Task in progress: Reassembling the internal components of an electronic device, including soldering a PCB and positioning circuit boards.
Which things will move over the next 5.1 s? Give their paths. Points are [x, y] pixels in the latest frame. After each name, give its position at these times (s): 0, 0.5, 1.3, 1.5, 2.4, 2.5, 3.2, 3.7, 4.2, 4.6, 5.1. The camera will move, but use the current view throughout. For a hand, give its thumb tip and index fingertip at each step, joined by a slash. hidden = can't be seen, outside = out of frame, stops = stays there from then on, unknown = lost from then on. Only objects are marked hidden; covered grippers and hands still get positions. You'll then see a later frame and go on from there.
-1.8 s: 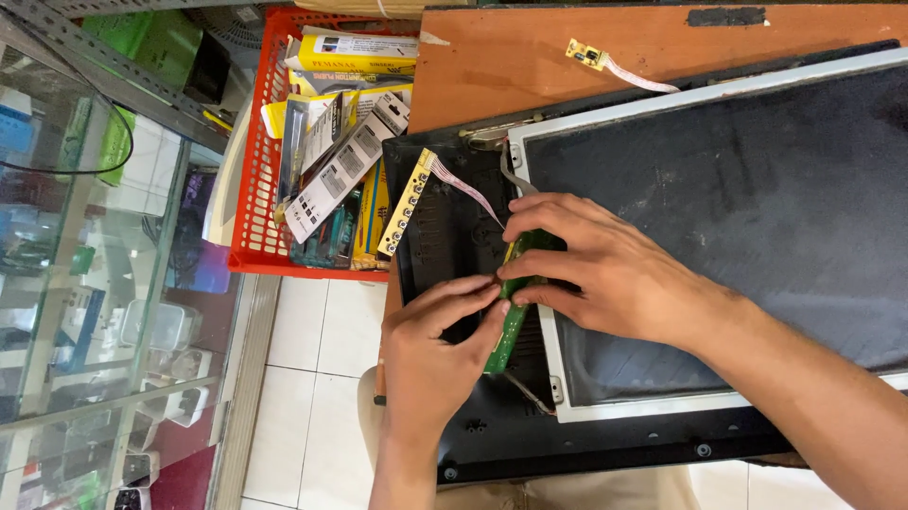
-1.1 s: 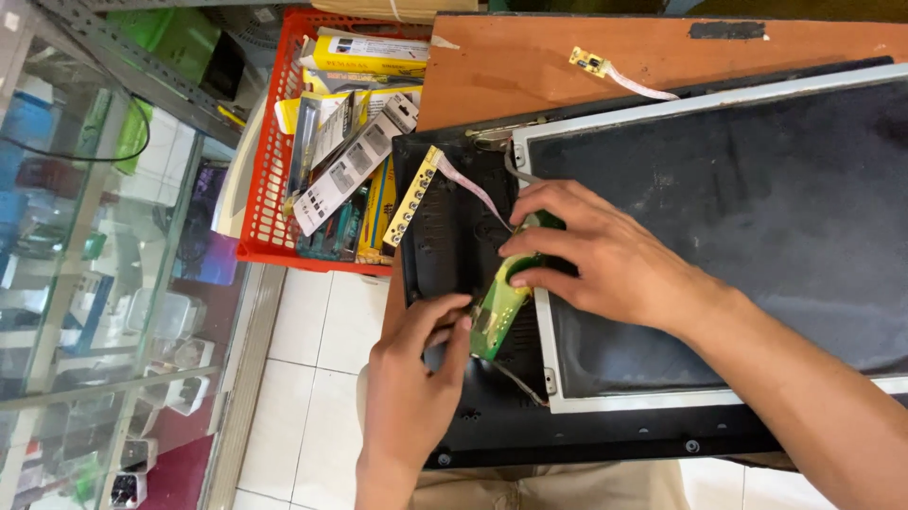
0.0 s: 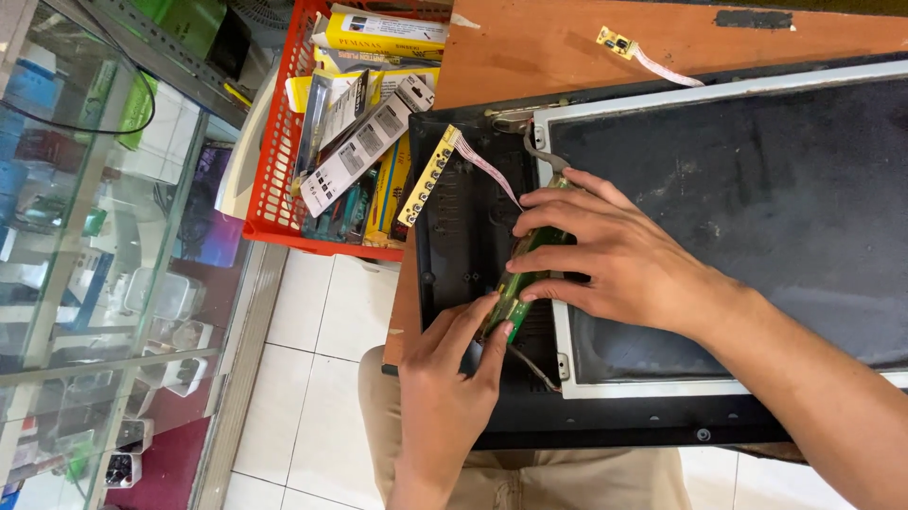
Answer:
long narrow green circuit board: [528, 262] [528, 261] [529, 262] [528, 262] [527, 269] [527, 266] [529, 255] [521, 251] [516, 268] [526, 272] [521, 279]
left hand: [506, 323]/[497, 297] [503, 323]/[503, 293] [503, 327]/[492, 303] [499, 327]/[498, 307] [511, 296]/[494, 266] [533, 276]/[525, 251] [522, 242]/[523, 204] [540, 272]/[511, 207] [537, 261]/[513, 225] [525, 255]/[520, 229] [541, 266]/[529, 226]
right hand: [527, 299]/[515, 273] [528, 297]/[514, 272] [530, 294]/[515, 269] [527, 295]/[513, 270] [571, 217]/[563, 163] [572, 219]/[563, 165] [559, 237]/[557, 170] [556, 227]/[551, 173] [547, 248]/[528, 189] [560, 252]/[522, 209] [552, 249]/[536, 219]

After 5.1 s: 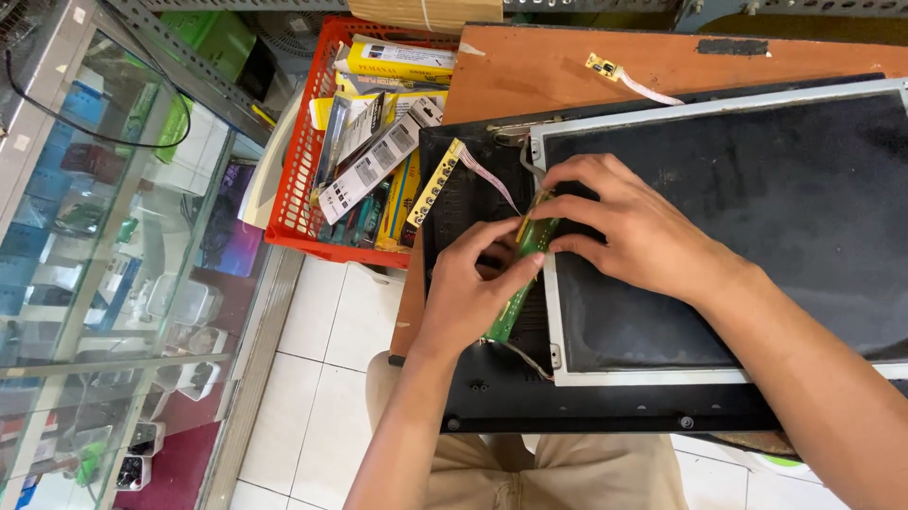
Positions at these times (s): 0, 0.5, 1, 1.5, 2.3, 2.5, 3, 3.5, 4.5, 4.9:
long narrow green circuit board: [521, 272] [518, 276] [525, 267] [525, 273] [525, 259] [526, 263] [515, 262] [516, 280] [513, 248] [497, 243]
left hand: [539, 260]/[529, 225] [534, 253]/[533, 234] [540, 252]/[533, 236] [526, 243]/[533, 239] [535, 233]/[526, 213] [541, 241]/[522, 218] [504, 242]/[500, 231] [500, 304]/[495, 276] [492, 268]/[499, 243] [492, 212]/[508, 192]
right hand: [549, 245]/[534, 217] [541, 243]/[525, 217] [546, 233]/[530, 187] [555, 203]/[543, 201] [554, 207]/[558, 162] [548, 206]/[556, 166] [566, 178]/[562, 173] [577, 187]/[576, 186] [487, 313]/[544, 239] [483, 296]/[523, 245]

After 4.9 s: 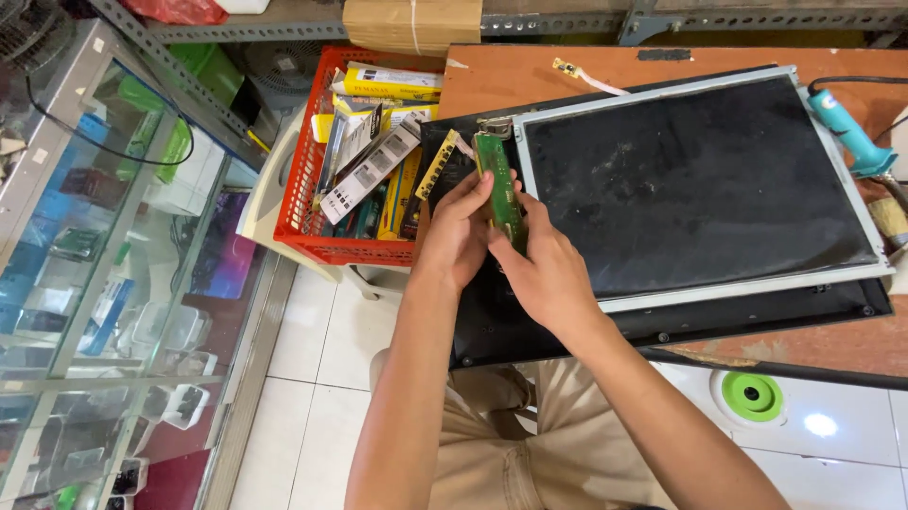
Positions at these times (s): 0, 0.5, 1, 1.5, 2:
long narrow green circuit board: [501, 194] [497, 189] [499, 189] [487, 215] [485, 213]
left hand: [494, 172]/[502, 165] [488, 163]/[502, 157] [483, 141]/[499, 145] [468, 147]/[492, 157] [538, 283]/[561, 228]
right hand: [494, 234]/[521, 199] [487, 213]/[515, 198] [492, 207]/[499, 182] [492, 227]/[500, 205] [846, 233]/[861, 226]

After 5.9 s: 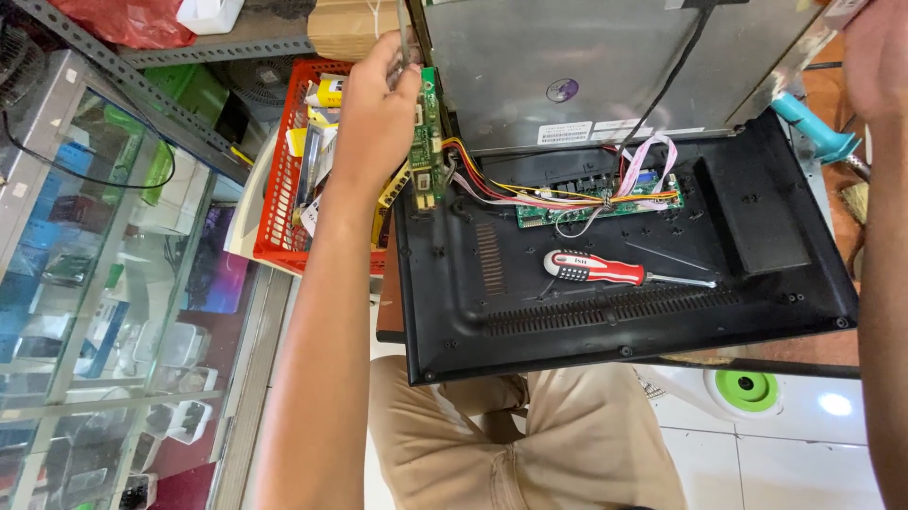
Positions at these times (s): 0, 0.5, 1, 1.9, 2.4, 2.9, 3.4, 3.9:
long narrow green circuit board: [427, 139] [439, 146] stops
left hand: [416, 70]/[431, 63] [475, 61]/[429, 45] [470, 60]/[447, 40] [467, 59]/[436, 33] [466, 59]/[431, 30] [467, 55]/[433, 28] [465, 46]/[428, 22] [468, 47]/[440, 27]

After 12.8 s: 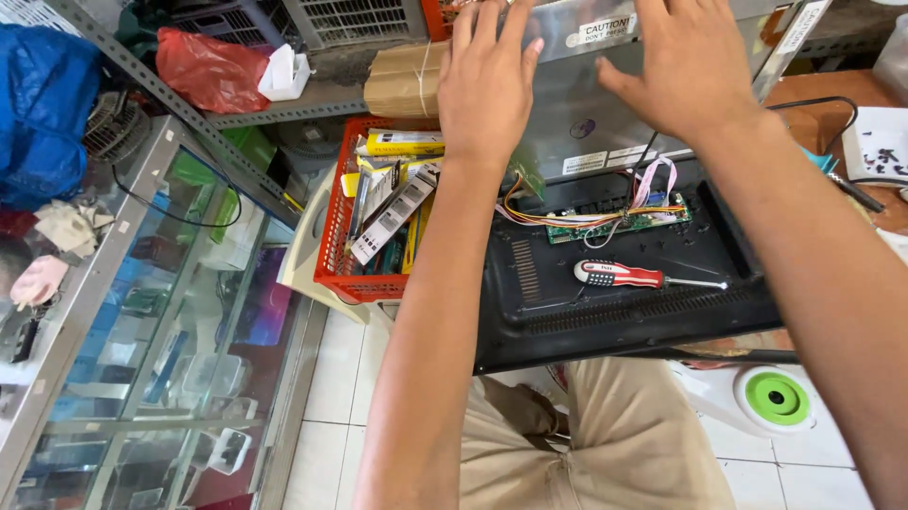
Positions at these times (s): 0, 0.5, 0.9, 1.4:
LCD panel with metal frame: [624, 81] [628, 90] [634, 98] [625, 101]
left hand: [534, 44]/[528, 2] [529, 42]/[517, 14] [529, 43]/[511, 13] [536, 57]/outside
right hand: [602, 63]/[635, 0] [778, 187]/[791, 218] [832, 262]/[843, 250] [840, 280]/[833, 276]

